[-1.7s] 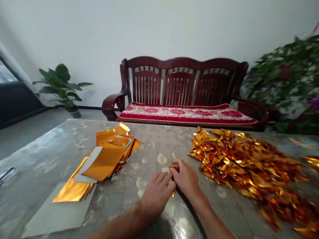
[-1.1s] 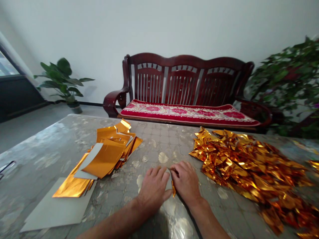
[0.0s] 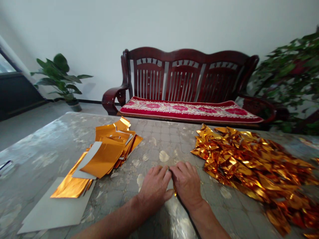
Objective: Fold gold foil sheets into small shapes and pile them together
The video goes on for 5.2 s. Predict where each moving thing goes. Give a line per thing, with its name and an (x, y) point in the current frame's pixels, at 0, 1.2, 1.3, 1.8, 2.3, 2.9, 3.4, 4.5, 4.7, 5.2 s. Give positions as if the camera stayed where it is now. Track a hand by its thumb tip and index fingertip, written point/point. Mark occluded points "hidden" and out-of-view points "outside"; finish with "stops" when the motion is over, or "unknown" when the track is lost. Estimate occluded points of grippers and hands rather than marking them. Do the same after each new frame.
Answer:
small folded gold foil sheet: (174, 185) (174, 184) (174, 184) (174, 185) (174, 185) (174, 184) (175, 181) (163, 172) (159, 169) (163, 169)
left hand: (173, 188)/(172, 176) (173, 190)/(172, 176) (173, 190)/(172, 176) (173, 191)/(172, 176) (173, 190)/(172, 175) (173, 190)/(172, 175) (171, 185)/(172, 175) (157, 173)/(155, 174) (153, 168)/(154, 167) (162, 167)/(160, 169)
right hand: (173, 169)/(171, 171) (172, 170)/(170, 171) (172, 170)/(170, 171) (172, 169)/(170, 171) (172, 170)/(170, 171) (173, 171)/(170, 174) (179, 173)/(171, 178) (168, 170)/(168, 173) stops

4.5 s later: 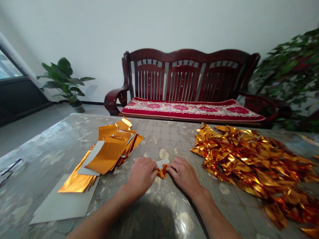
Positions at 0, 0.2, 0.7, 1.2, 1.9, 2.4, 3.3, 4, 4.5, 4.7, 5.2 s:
left hand: (157, 170)/(156, 171) (153, 165)/(154, 165) (162, 165)/(160, 167) (160, 166)/(159, 169) (160, 167)/(159, 169) (160, 167)/(159, 170) (158, 172)/(156, 179) (157, 173)/(157, 173) (157, 174)/(160, 171) (157, 173)/(161, 172) (157, 170)/(160, 167)
right hand: (168, 167)/(168, 170) (165, 168)/(167, 170) (167, 167)/(167, 171) (172, 164)/(168, 165) (172, 164)/(168, 165) (165, 166)/(165, 165) (163, 166)/(166, 167) (164, 166)/(166, 166) (170, 163)/(170, 164) (173, 159)/(171, 161) (167, 166)/(167, 162)

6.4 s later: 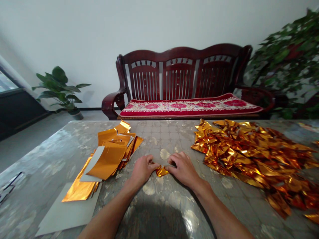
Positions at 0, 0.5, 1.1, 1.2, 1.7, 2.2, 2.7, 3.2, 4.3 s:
left hand: (157, 164)/(153, 168) (158, 166)/(154, 170) (157, 164)/(158, 166) (157, 164)/(158, 166) (157, 165)/(157, 169) (155, 169)/(157, 172) (159, 171)/(157, 171) (158, 177)/(160, 175) (160, 172)/(158, 173)
right hand: (167, 167)/(170, 165) (167, 167)/(170, 166) (168, 166)/(168, 167) (168, 166)/(168, 168) (169, 169)/(167, 170) (172, 171)/(166, 172) (167, 171)/(169, 173) (169, 170)/(170, 173) (168, 169)/(167, 172)

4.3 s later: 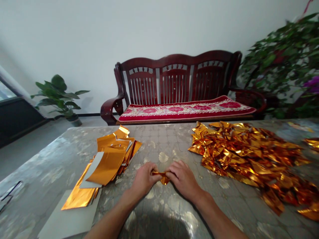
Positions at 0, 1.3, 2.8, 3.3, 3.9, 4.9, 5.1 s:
small folded gold foil sheet: (162, 177) (164, 171) (163, 172) (164, 173) (165, 175) (162, 170) (159, 170)
left hand: (159, 176)/(157, 176) (157, 171)/(161, 172) (160, 165)/(161, 167) (162, 167)/(163, 168) (161, 168)/(162, 170) (155, 162)/(155, 164) (152, 160)/(152, 163)
right hand: (166, 172)/(166, 175) (172, 169)/(169, 168) (167, 170)/(164, 176) (167, 168)/(163, 164) (167, 168)/(162, 167) (168, 167)/(165, 170) (167, 167)/(164, 167)

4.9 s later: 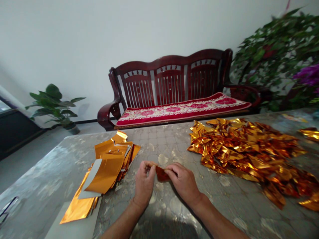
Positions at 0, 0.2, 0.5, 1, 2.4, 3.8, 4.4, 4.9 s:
left hand: (153, 166)/(154, 167) (151, 164)/(151, 167) (152, 164)/(152, 168) (162, 171)/(162, 171) (161, 169)/(164, 164) (163, 170)/(166, 171) (164, 171)/(164, 169) (162, 171)/(164, 173)
right hand: (167, 169)/(165, 172) (166, 169)/(163, 169) (163, 172)/(159, 169) (165, 171)/(163, 176) (167, 167)/(165, 170) (168, 168)/(167, 164) (171, 164)/(171, 167) (171, 164)/(171, 166)

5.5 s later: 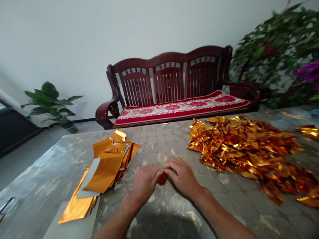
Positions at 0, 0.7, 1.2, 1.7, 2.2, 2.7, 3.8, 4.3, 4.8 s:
small folded gold foil sheet: (162, 177) (164, 180) (161, 174) (162, 174) (162, 174) (162, 177) (164, 167) (161, 167) (162, 165)
left hand: (161, 170)/(158, 178) (165, 174)/(163, 179) (161, 169)/(161, 174) (164, 168)/(163, 173) (165, 168)/(163, 172) (164, 170)/(164, 175) (158, 167)/(159, 164) (155, 165)/(153, 161) (154, 163)/(154, 166)
right hand: (165, 168)/(166, 172) (166, 171)/(167, 176) (176, 155)/(172, 160) (168, 162)/(166, 164) (166, 164)/(163, 167) (165, 166)/(164, 168) (171, 158)/(171, 162) (169, 165)/(168, 165) (172, 163)/(169, 165)

